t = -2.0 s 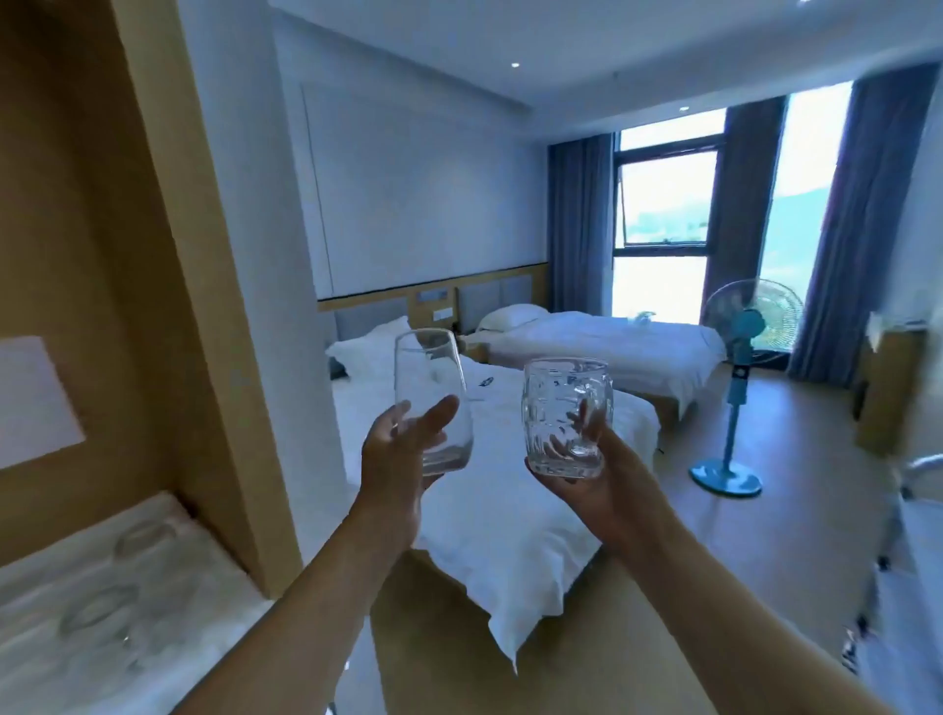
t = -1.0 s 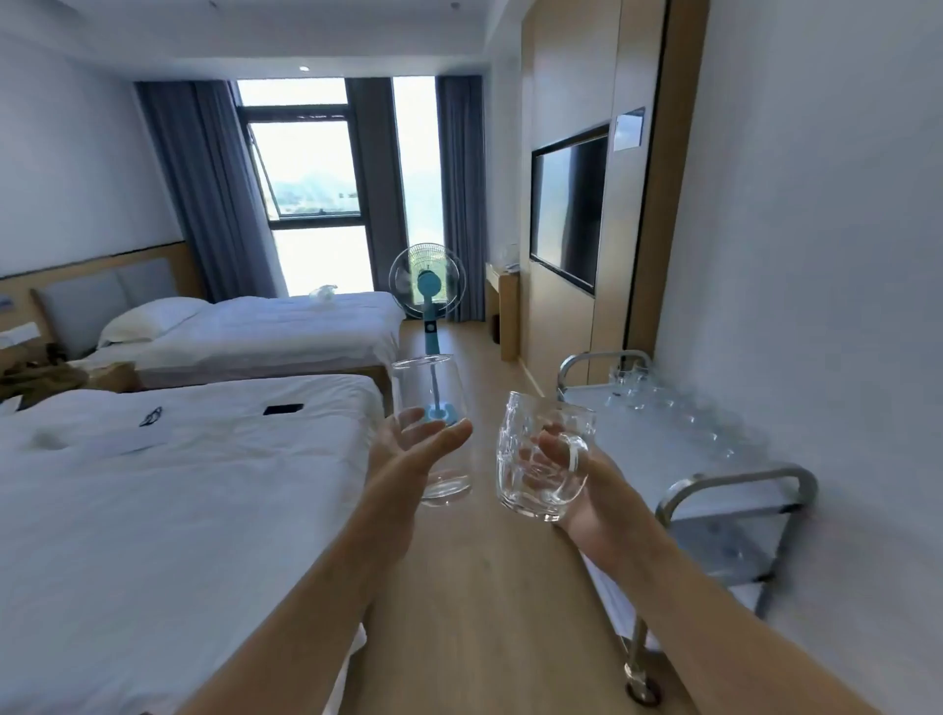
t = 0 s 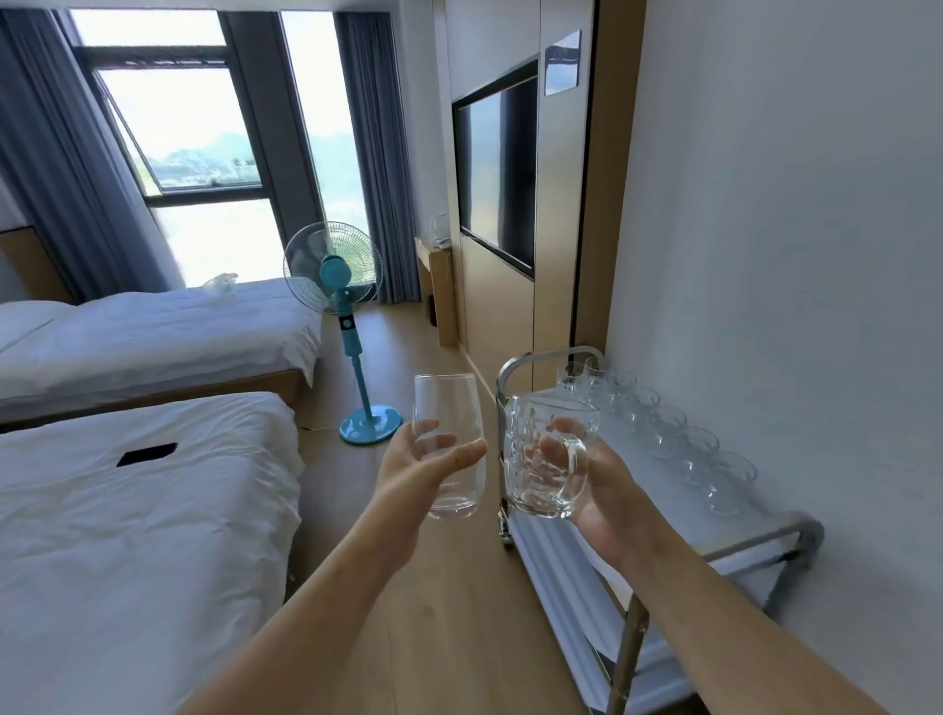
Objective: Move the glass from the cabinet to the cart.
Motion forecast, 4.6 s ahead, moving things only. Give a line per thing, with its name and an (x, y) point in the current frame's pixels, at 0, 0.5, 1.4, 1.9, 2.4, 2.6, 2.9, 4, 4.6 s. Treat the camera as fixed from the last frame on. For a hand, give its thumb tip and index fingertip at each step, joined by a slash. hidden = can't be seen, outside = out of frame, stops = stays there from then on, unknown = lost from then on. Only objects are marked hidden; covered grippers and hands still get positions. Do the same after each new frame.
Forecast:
tall clear glass: (449, 445) (462, 395) (515, 378) (549, 380) (559, 391) (561, 393) (563, 392) (565, 393) (551, 407)
dimpled glass mug with handle: (548, 456) (523, 412) (562, 409) (592, 416) (601, 424) (603, 426) (601, 423) (611, 424) (611, 424)
left hand: (485, 450)/(443, 419) (486, 396)/(464, 384) (529, 376)/(519, 373) (562, 383)/(551, 375) (568, 403)/(559, 391) (569, 406)/(562, 392) (572, 406)/(564, 390) (561, 405)/(568, 390) (543, 420)/(556, 404)
right hand: (546, 457)/(537, 423) (508, 397)/(524, 389) (548, 385)/(573, 396) (570, 406)/(606, 408) (581, 428)/(613, 412) (581, 429)/(613, 422) (580, 423)/(615, 419) (610, 439)/(625, 438) (564, 453)/(585, 459)

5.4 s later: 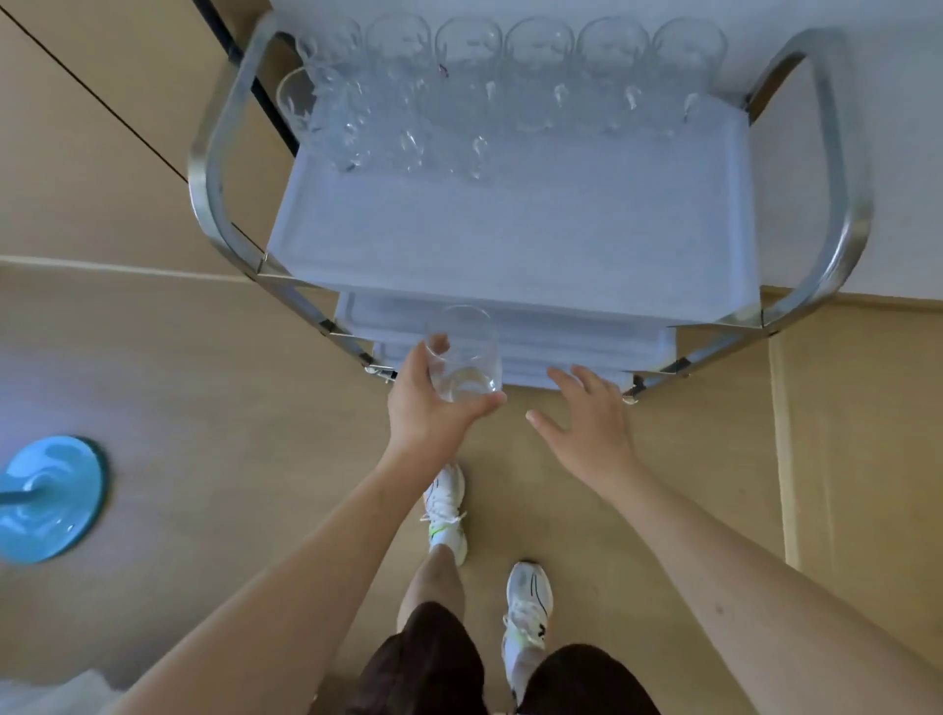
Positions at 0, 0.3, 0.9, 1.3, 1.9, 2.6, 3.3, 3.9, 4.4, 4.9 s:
tall clear glass: (464, 355) (451, 367) (467, 365) (481, 364) (496, 355) (427, 310) (362, 269) (362, 268) (362, 268) hidden
left hand: (505, 394)/(454, 342) (482, 397)/(441, 356) (491, 369)/(462, 337) (502, 331)/(471, 294) (512, 322)/(482, 277) (400, 298)/(388, 284) (397, 299)/(388, 289) (396, 297)/(389, 288) (403, 322)/(386, 308) (408, 375)/(388, 358)
right hand: (532, 408)/(551, 367) (511, 403)/(528, 368) (507, 377)/(517, 347) (516, 332)/(529, 304) (494, 329)/(520, 289) (427, 292)/(452, 257) (366, 251)/(390, 217) (374, 251)/(394, 218) (414, 308)/(426, 280) (431, 373)/(444, 334)

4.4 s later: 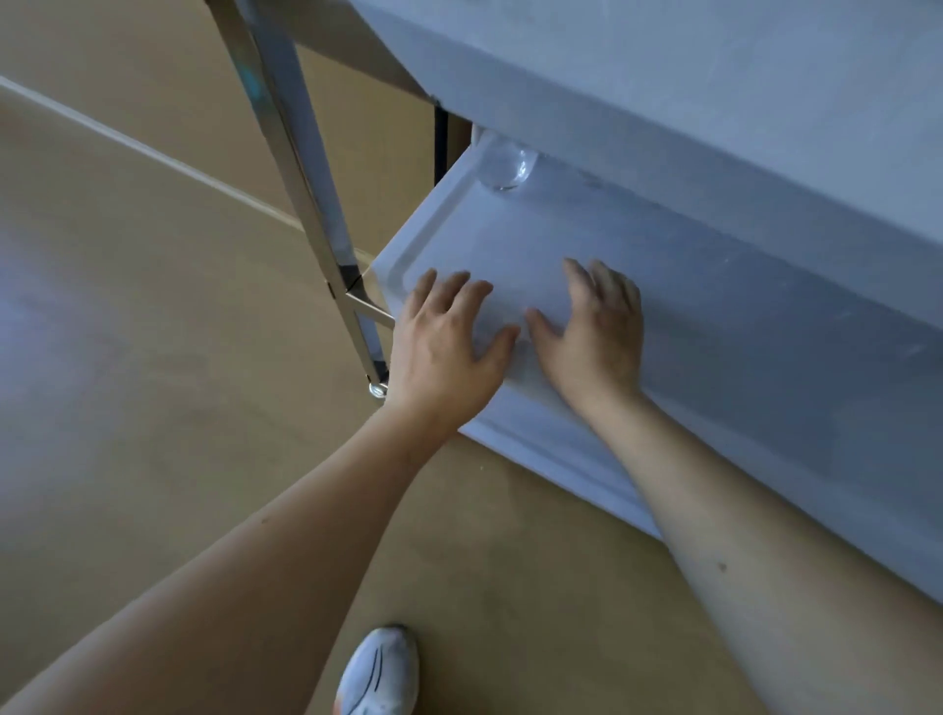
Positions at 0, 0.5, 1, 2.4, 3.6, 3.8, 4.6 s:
left hand: (508, 328)/(479, 289) (579, 487)/(490, 395) unknown
right hand: (531, 313)/(570, 269) (598, 484)/(654, 390) unknown

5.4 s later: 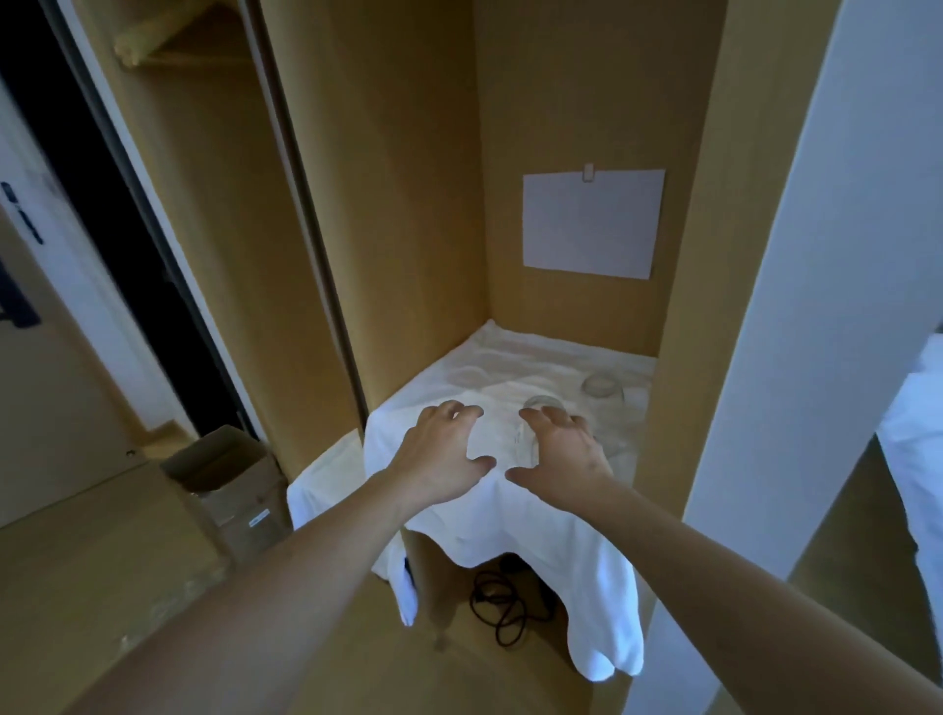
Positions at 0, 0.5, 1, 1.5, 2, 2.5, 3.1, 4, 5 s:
dimpled glass mug with handle: (539, 413) (539, 413) (539, 413) (527, 446) (507, 390) (417, 300) (375, 255) (489, 344) hidden
tall clear glass: (601, 401) (601, 401) hidden hidden hidden (533, 302) (499, 271) (659, 404) hidden
left hand: (495, 456)/(478, 408) (536, 414)/(530, 375) (559, 422)/(561, 381) (543, 448)/(555, 408) (520, 401)/(510, 355) (446, 310)/(391, 283) (370, 257)/(367, 248) (476, 351)/(540, 354) unknown
right hand: (508, 469)/(524, 408) (548, 428)/(576, 384) (577, 404)/(586, 356) (585, 425)/(592, 385) (569, 388)/(593, 346) (500, 322)/(558, 296) (441, 302)/(509, 274) (545, 406)/(659, 406) unknown

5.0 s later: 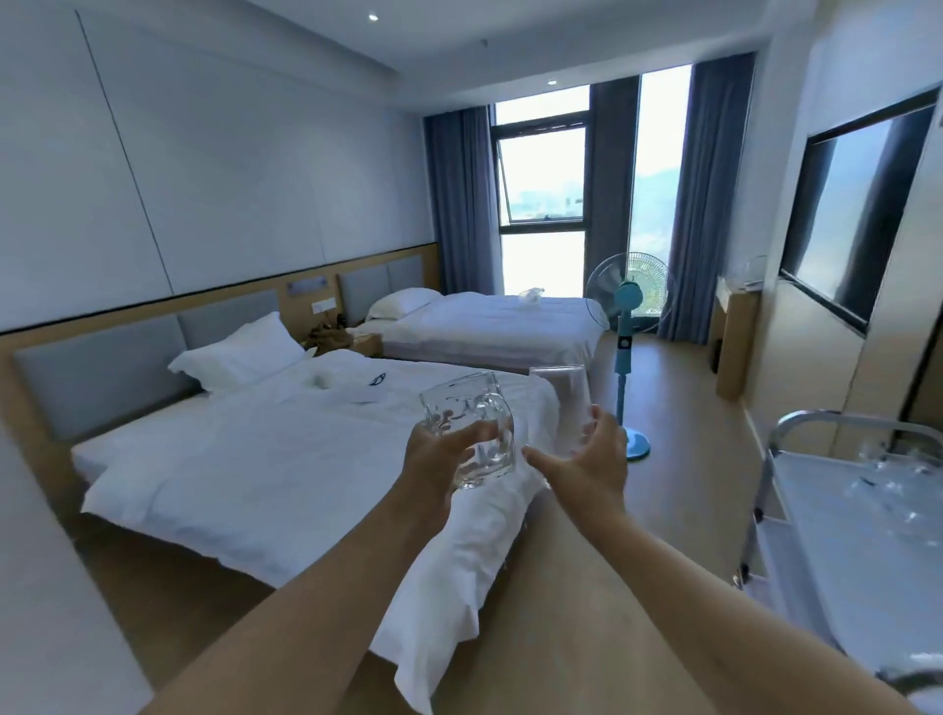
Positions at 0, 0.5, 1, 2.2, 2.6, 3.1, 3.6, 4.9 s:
dimpled glass mug with handle: (470, 429) (587, 404) (638, 377) (839, 453) (886, 484) (929, 523) (941, 535) outside
tall clear glass: (563, 413) (654, 406) (703, 398) (926, 505) outside outside outside outside
left hand: (504, 428)/(490, 415) (620, 408)/(591, 389) (660, 372)/(645, 371) (859, 455)/(841, 439) (902, 491)/(882, 463) (908, 525)/(941, 500) (918, 531)/outside (936, 537)/outside
right hand: (523, 448)/(586, 409) (620, 424)/(678, 399) (668, 406)/(731, 391) (873, 492)/outside (917, 520)/outside outside outside (918, 516)/outside

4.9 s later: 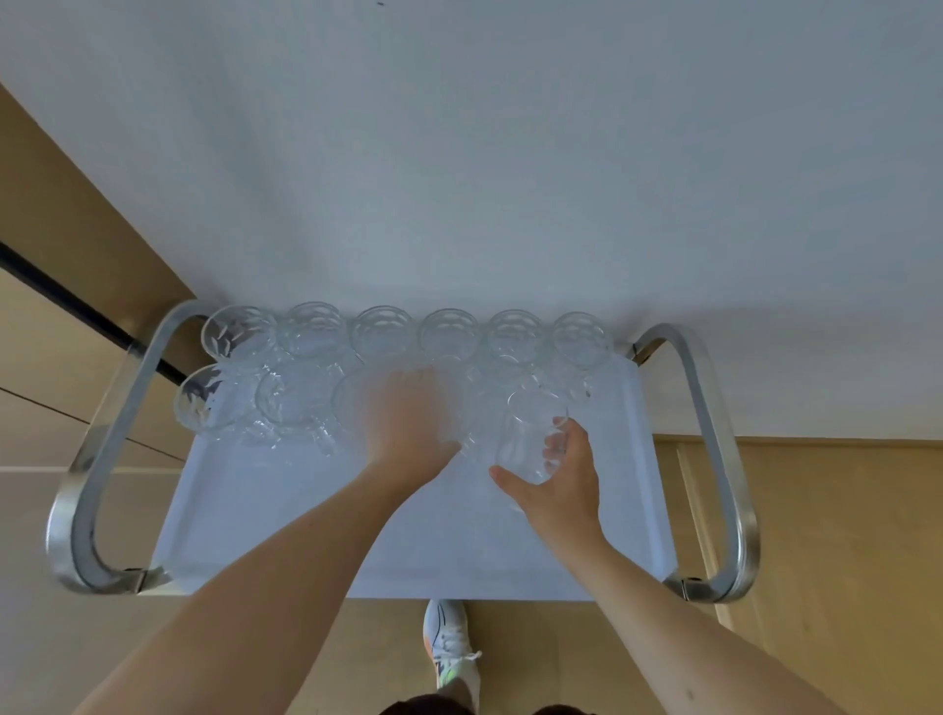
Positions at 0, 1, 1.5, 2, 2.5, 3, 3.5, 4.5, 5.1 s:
dimpled glass mug with handle: (442, 405) (444, 408) (444, 408) (444, 408) (444, 408) (448, 407) (450, 404) (439, 426) (439, 426)
tall clear glass: (532, 439) (516, 477) (514, 614) (406, 714) (414, 674) (505, 494) (514, 470) (404, 597) outside
left hand: (460, 435)/(421, 361) (442, 450)/(388, 371) (417, 577)/(348, 484) (317, 666)/(255, 556) (336, 585)/(303, 495) (458, 451)/(436, 372) (457, 434)/(445, 368) (354, 555)/(329, 470) (292, 697)/(283, 630)
right hand: (489, 467)/(548, 420) (473, 513)/(535, 451) (459, 671)/(538, 565) outside/(441, 650) (347, 705)/(445, 625) (462, 526)/(524, 477) (472, 499)/(530, 451) (342, 640)/(430, 560) outside/(364, 701)

